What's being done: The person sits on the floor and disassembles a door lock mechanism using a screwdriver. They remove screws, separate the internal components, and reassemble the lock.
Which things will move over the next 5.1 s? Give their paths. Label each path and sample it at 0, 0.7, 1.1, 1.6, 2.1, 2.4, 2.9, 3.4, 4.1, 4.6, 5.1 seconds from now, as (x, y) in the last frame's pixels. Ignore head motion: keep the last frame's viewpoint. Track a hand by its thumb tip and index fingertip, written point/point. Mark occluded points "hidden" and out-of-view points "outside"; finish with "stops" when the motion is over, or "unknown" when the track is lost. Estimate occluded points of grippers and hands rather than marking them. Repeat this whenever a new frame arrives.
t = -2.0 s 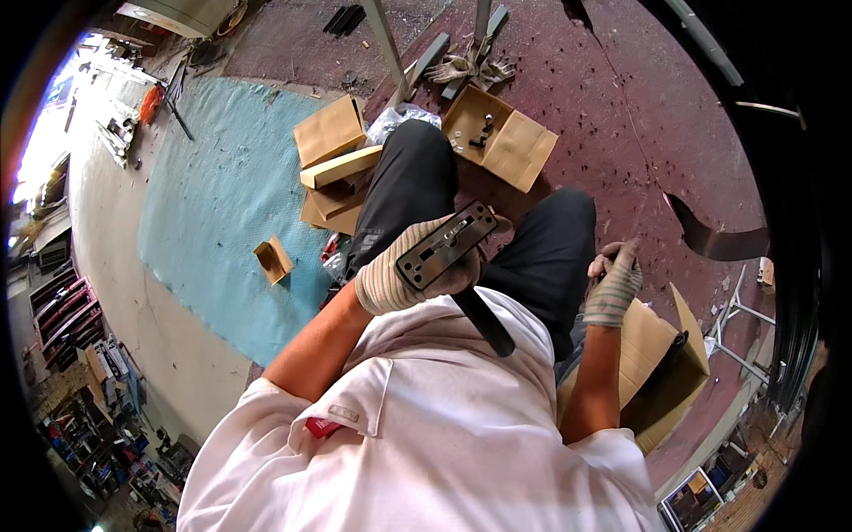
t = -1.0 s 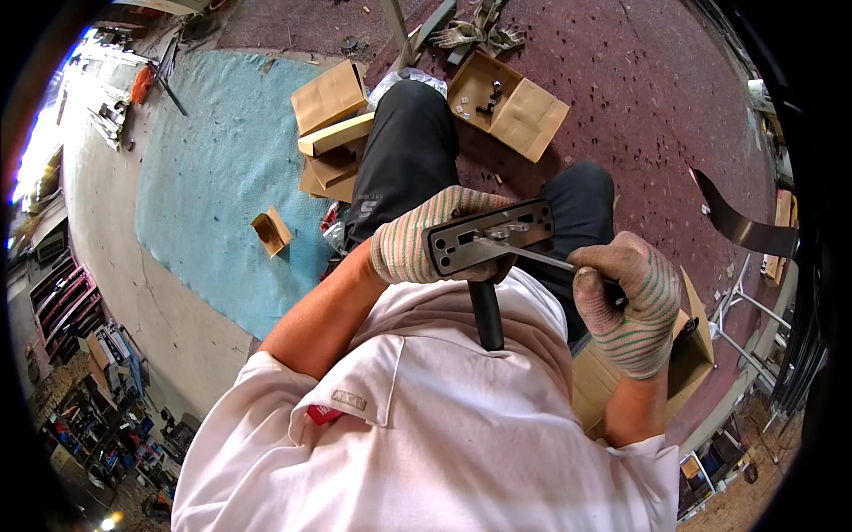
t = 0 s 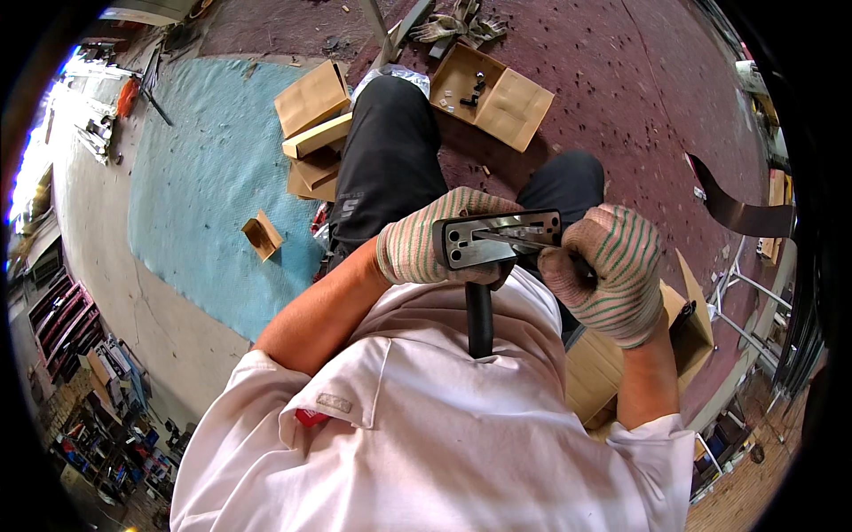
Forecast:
black lock housing with lever handle: (491, 250) (486, 240) (484, 244) (486, 245) (487, 245) (489, 246) (464, 238) (464, 233) (490, 245) (481, 239) (466, 229)
silver slotted lock plate with slider: (501, 239) (490, 228) (492, 235) (497, 244) (497, 245) (497, 241) (465, 232) (477, 237) (506, 245) (493, 236) (476, 226)
black-handled screwdriver: (546, 247) (530, 251) (527, 248) (527, 252) (527, 246) (535, 245) (558, 238) (550, 238) (538, 243) (521, 258) (501, 252)
left hand: (499, 284)/(530, 239) (499, 280)/(524, 213) (498, 288)/(519, 216) (499, 279)/(535, 223) (495, 284)/(534, 222) (504, 282)/(533, 223) (484, 273)/(507, 225) (491, 252)/(505, 205) (446, 171)/(505, 224) (452, 182)/(487, 214) (429, 160)/(481, 191)
right hand: (540, 257)/(576, 255) (530, 263)/(553, 246) (502, 253)/(540, 247) (499, 273)/(550, 254) (509, 261)/(552, 250) (527, 256)/(567, 245) (568, 246)/(587, 244) (562, 254)/(568, 245) (555, 261)/(557, 249) (533, 278)/(532, 239) (514, 264)/(521, 220)

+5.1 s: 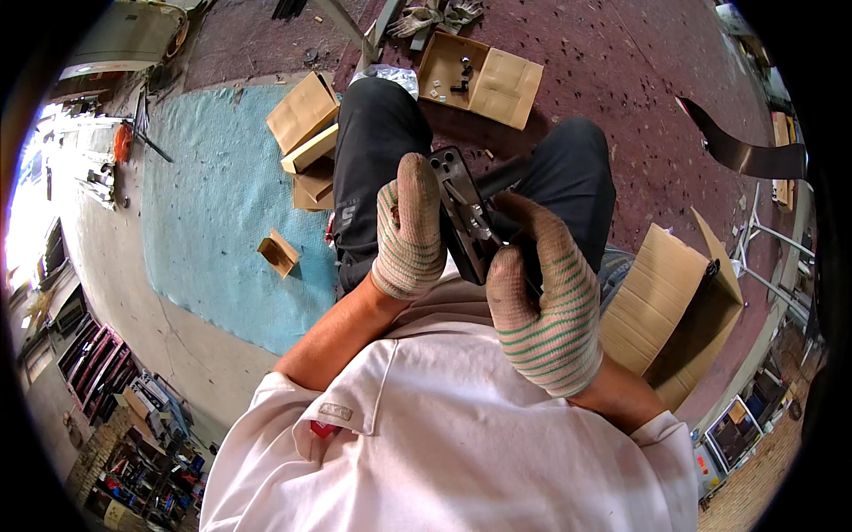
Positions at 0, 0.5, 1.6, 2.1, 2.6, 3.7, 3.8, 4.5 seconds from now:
black lock housing with lever handle: (457, 219) (449, 222) (450, 207) (436, 200) (459, 232) (466, 234) stops
silver slotted lock plate with slider: (467, 214) (459, 220) (464, 203) (444, 198) (470, 231) (478, 236) stops
black-handled screwdriver: (495, 238) (485, 246) (490, 232) (485, 236) (502, 140) (512, 132) (512, 133) (518, 138)
left hand: (402, 156)/(469, 177) (417, 184)/(448, 169) (396, 141)/(465, 158) (387, 149)/(438, 153) (445, 159)/(485, 201) (445, 173)/(484, 184) (445, 172)/(483, 184) (460, 161)/(497, 201)
right hand: (511, 249)/(512, 201) (495, 268)/(491, 203) (505, 253)/(492, 191) (500, 256)/(484, 206) (492, 162)/(502, 161) (500, 168)/(500, 167) (501, 167)/(501, 166) (506, 167)/(508, 173)

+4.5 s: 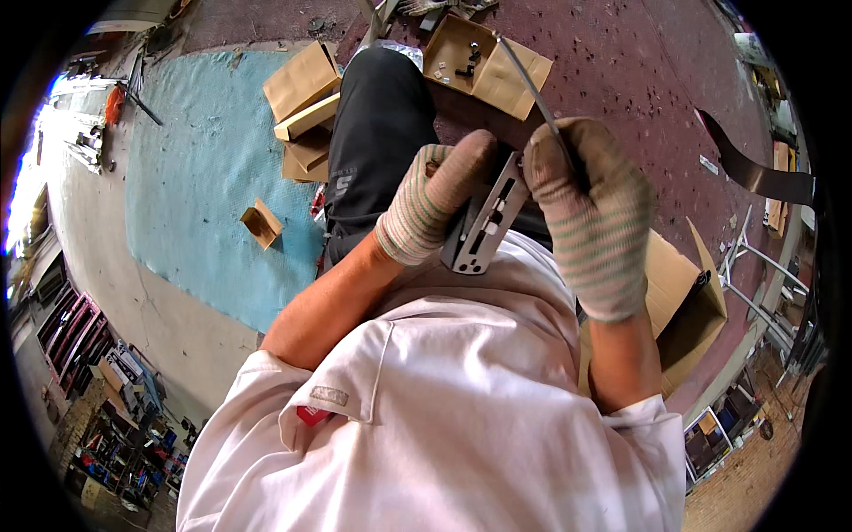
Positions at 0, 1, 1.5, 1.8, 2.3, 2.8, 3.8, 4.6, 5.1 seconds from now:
black lock housing with lever handle: (475, 211) (472, 211) (486, 231) (492, 236) (493, 249) (494, 261) (495, 256) (487, 244) (477, 245)
silver slotted lock plate with slider: (490, 214) (484, 211) (498, 234) (505, 241) (505, 256) (506, 268) (507, 264) (496, 246) (490, 249)
black-handled screwdriver: (547, 117) (549, 260) (547, 255) (540, 253) (541, 252) (542, 254) (540, 252) (567, 254) (541, 197)
left hand: (479, 135)/(509, 182) (475, 165)/(505, 167) (510, 184)/(532, 205) (515, 183)/(533, 213) (530, 191)/(545, 226) (529, 218)/(556, 214) (526, 195)/(553, 215) (505, 175)/(529, 209) (501, 173)/(527, 208)
right hand: (534, 144)/(531, 152) (557, 258)/(580, 255) (547, 265)/(598, 254) (540, 264)/(602, 249) (531, 276)/(593, 239) (530, 284)/(588, 241) (527, 285)/(585, 244) (549, 271)/(588, 239) (533, 210)/(538, 184)

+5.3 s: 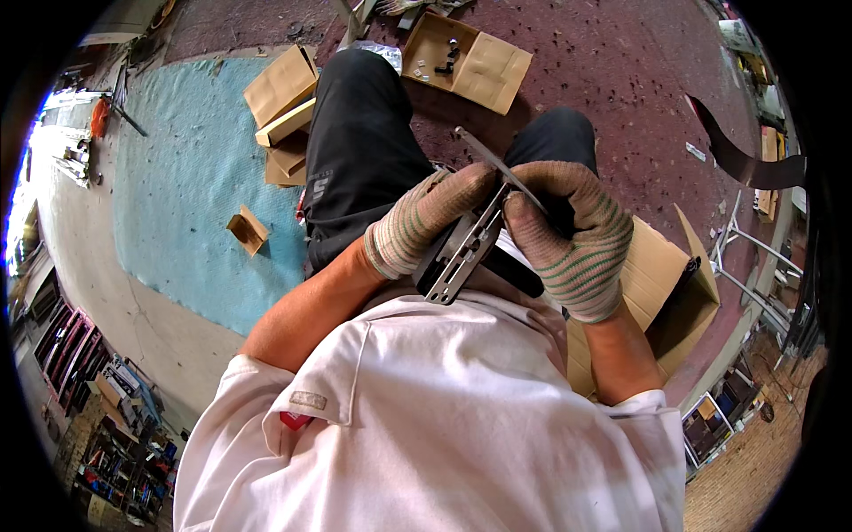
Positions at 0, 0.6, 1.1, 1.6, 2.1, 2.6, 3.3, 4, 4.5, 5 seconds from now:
black lock housing with lever handle: (457, 239) (465, 237) (465, 239) (461, 251) (471, 231) (450, 210) (455, 208) (444, 211) (441, 208) (424, 194)
silver slotted lock plate with slider: (470, 243) (477, 240) (480, 237) (473, 265) (526, 237) (563, 227) (564, 209) (551, 213) (535, 223) (556, 228)
black-handled screwdriver: (520, 186) (544, 174) (480, 256) (461, 275) (530, 254) (604, 193) (588, 128) (565, 119) (541, 119) (565, 117)
left hand: (472, 167)/(500, 207) (477, 179)/(502, 178) (480, 197)/(503, 185) (486, 213)/(507, 189) (469, 151)/(506, 181) (417, 118)/(477, 164) (416, 123)/(485, 169) (373, 106)/(462, 171) (373, 113)/(467, 166) (359, 109)/(444, 130)
right hand: (510, 201)/(517, 180) (522, 204)/(535, 188) (499, 267)/(481, 232) (528, 266)/(509, 254) (555, 250)/(548, 223) (574, 223)/(585, 194) (586, 180)/(568, 154) (568, 176)/(545, 150) (547, 169)/(532, 166) (577, 191)/(540, 158)

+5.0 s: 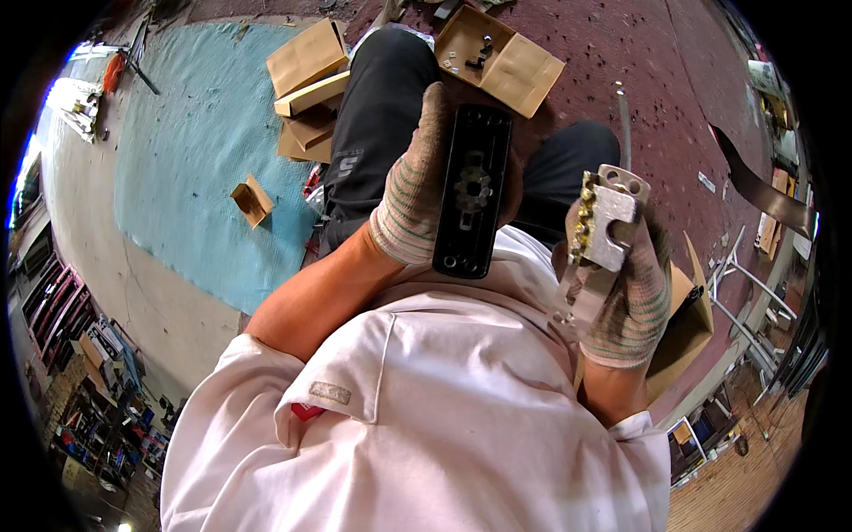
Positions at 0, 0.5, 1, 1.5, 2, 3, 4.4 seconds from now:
black lock housing with lever handle: (473, 192) (466, 179) (466, 174) (480, 182) (489, 184) (501, 186) (505, 200)
silver slotted lock plate with slider: (600, 247) (583, 230) (570, 211) (547, 204) (532, 202) (522, 199) (527, 211)
black-handled screwdriver: (626, 144) (603, 120) (582, 102) (561, 103) (552, 126) (549, 151) (550, 139)
left hand: (416, 91)/(501, 130) (414, 88)/(491, 111) (403, 78)/(497, 99) (422, 95)/(493, 103) (430, 84)/(508, 103) (469, 102)/(505, 146) (497, 162)/(501, 136)
right hand: (628, 217)/(593, 176) (602, 187)/(584, 160) (585, 157)/(565, 150) (571, 153)/(553, 153) (545, 166)/(542, 169) (533, 173)/(557, 183) (540, 158)/(562, 187)

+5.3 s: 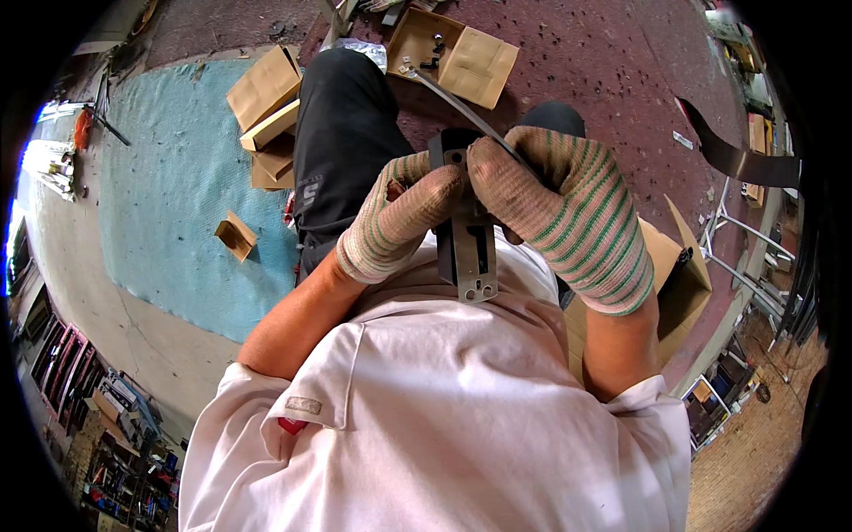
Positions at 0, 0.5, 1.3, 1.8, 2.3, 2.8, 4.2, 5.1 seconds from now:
black lock housing with lever handle: (453, 215) (449, 214) (446, 204) (447, 201) (445, 196) (439, 189) (445, 181) (443, 182)
silver slotted lock plate with slider: (473, 230) (465, 226) (458, 217) (458, 215) (457, 207) (456, 196) (462, 181) (460, 181)
black-handled screwdriver: (495, 137) (504, 124) (493, 255) (488, 258) (485, 251) (488, 238) (494, 231) (499, 223)
left hand: (441, 177)/(481, 172) (438, 179)/(479, 172) (418, 172)/(468, 165) (418, 169)/(467, 165) (395, 150)/(461, 153) (398, 152)/(452, 157) (406, 147)/(452, 151) (398, 153)/(449, 153)
right hand: (471, 154)/(489, 199) (490, 162)/(505, 194) (451, 320)/(487, 262) (453, 317)/(491, 239) (454, 302)/(497, 229) (458, 287)/(505, 226) (475, 253)/(516, 216) (474, 249)/(516, 221)

